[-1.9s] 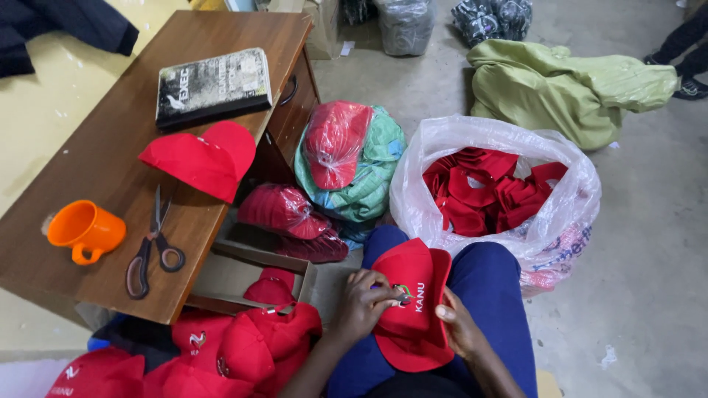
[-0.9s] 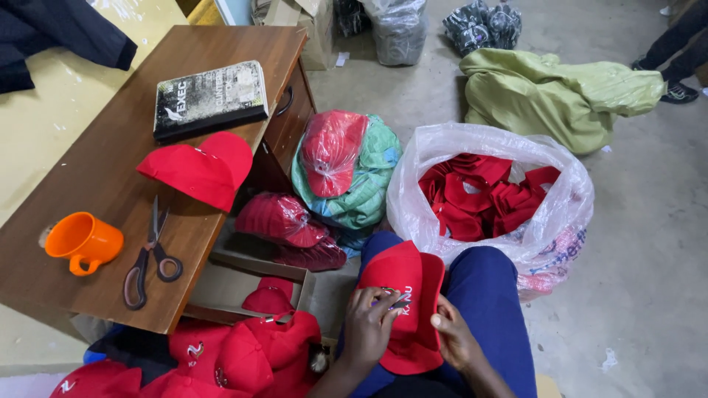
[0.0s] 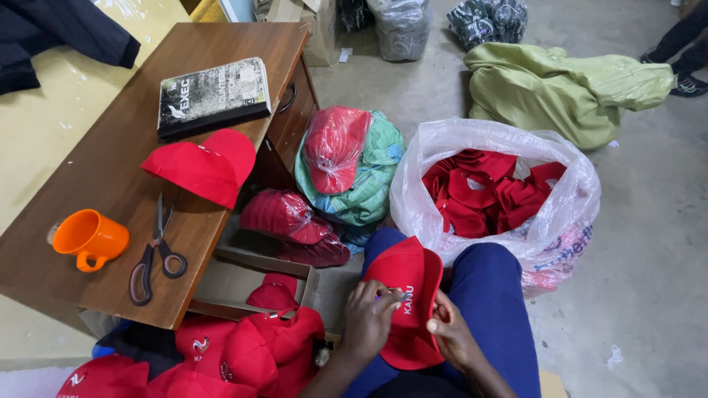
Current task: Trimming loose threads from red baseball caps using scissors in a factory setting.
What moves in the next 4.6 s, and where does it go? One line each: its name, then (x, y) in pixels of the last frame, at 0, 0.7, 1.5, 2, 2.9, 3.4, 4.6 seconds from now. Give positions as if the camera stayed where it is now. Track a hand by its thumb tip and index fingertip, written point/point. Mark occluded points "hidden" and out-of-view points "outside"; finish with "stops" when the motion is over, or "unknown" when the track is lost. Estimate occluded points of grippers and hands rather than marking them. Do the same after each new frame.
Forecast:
small purple thread snips: (393, 297) (392, 293) (378, 295) (383, 295) (377, 292) (378, 294) (400, 309)
left hand: (397, 304)/(403, 292) (397, 296)/(403, 290) (384, 301)/(384, 281) (383, 302)/(385, 282) (380, 298)/(381, 283) (381, 296)/(385, 284) (403, 312)/(407, 301)
right hand: (428, 322)/(415, 281) (427, 322)/(417, 282) (449, 302)/(420, 286) (445, 311)/(414, 284) (440, 319)/(415, 285) (440, 317)/(415, 283) (437, 292)/(412, 289)

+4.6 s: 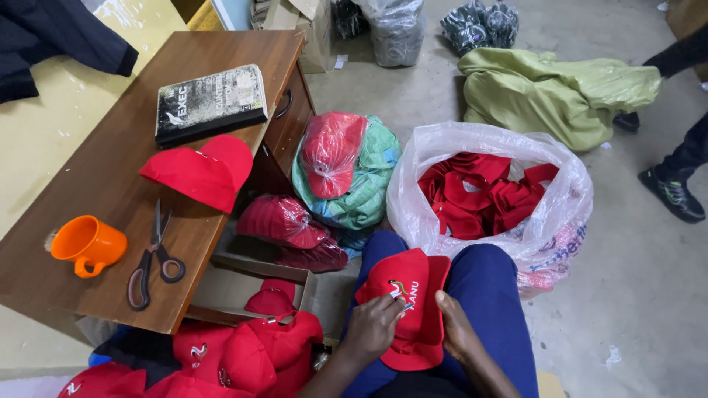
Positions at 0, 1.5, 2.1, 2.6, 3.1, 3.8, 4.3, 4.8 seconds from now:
red KANU baseball cap: (405, 296) (403, 293) (404, 294) (409, 284) (412, 273) (415, 268) (417, 260) (416, 259)
small purple thread snips: (399, 308) (397, 311) (397, 304) (349, 274) (361, 282) (375, 298) (380, 295) (383, 297)
left hand: (402, 312)/(405, 301) (403, 314)/(402, 288) (398, 307)/(405, 287) (355, 272)/(357, 253) (366, 266)/(364, 251) (379, 277)/(381, 271) (386, 278)/(386, 269) (386, 276)/(386, 268)
right hand: (436, 291)/(411, 288) (431, 303)/(412, 284) (431, 299)/(411, 285) (466, 290)/(435, 274) (405, 333)/(412, 286) (423, 311)/(421, 304) (430, 300)/(437, 291) (426, 300)/(424, 291)

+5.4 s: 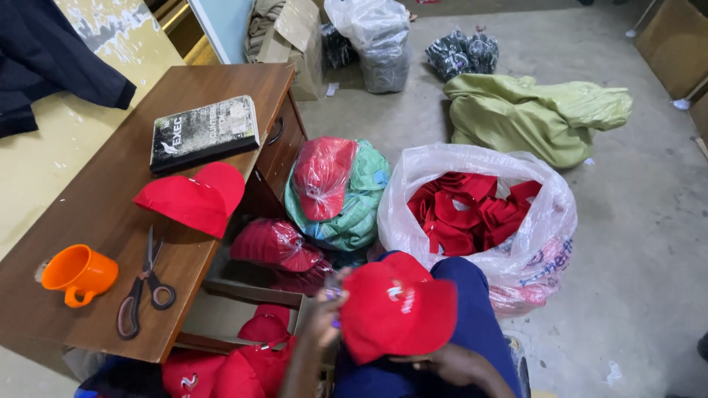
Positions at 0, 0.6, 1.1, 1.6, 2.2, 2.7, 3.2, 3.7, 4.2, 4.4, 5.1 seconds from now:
red KANU baseball cap: (405, 265) (404, 281) (410, 289) (409, 300) (397, 299) (394, 289) (408, 270) (385, 303) (410, 299) (408, 302) (392, 317)
small purple thread snips: (333, 303) hidden hidden (386, 297) (394, 309) (401, 319) (356, 313) (330, 291) (356, 312) (355, 312) (379, 323)
right hand: (414, 363)/(401, 356) (415, 330)/(415, 299) (440, 302)/(438, 296) (437, 302)/(435, 294) (447, 297)/(447, 292) (440, 305)/(440, 301) (442, 316)/(433, 304) (428, 340)/(414, 324) (471, 291)/(436, 284) (453, 301)/(428, 292) (419, 317)/(403, 302)

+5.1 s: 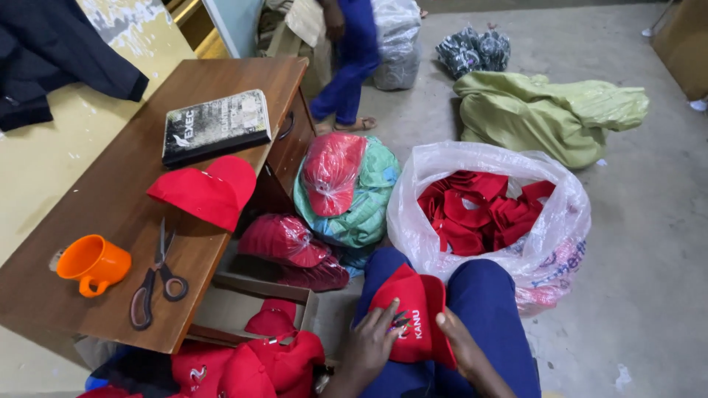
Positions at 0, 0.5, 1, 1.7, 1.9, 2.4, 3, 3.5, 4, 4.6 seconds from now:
small purple thread snips: (395, 322) (399, 328) (401, 324) (401, 326) (400, 325) (401, 323) (407, 330) stops
left hand: (401, 329)/(397, 301) (402, 335)/(400, 318) (403, 334)/(402, 316) (402, 332)/(406, 321) (403, 333)/(403, 315) (403, 330)/(403, 313) (406, 338)/(409, 322) stops
right hand: (436, 317)/(419, 300) (429, 318)/(414, 306) (429, 316)/(414, 305) (432, 314)/(415, 305) (432, 314)/(415, 300) (435, 308)/(412, 302) (436, 300)/(411, 298) stops

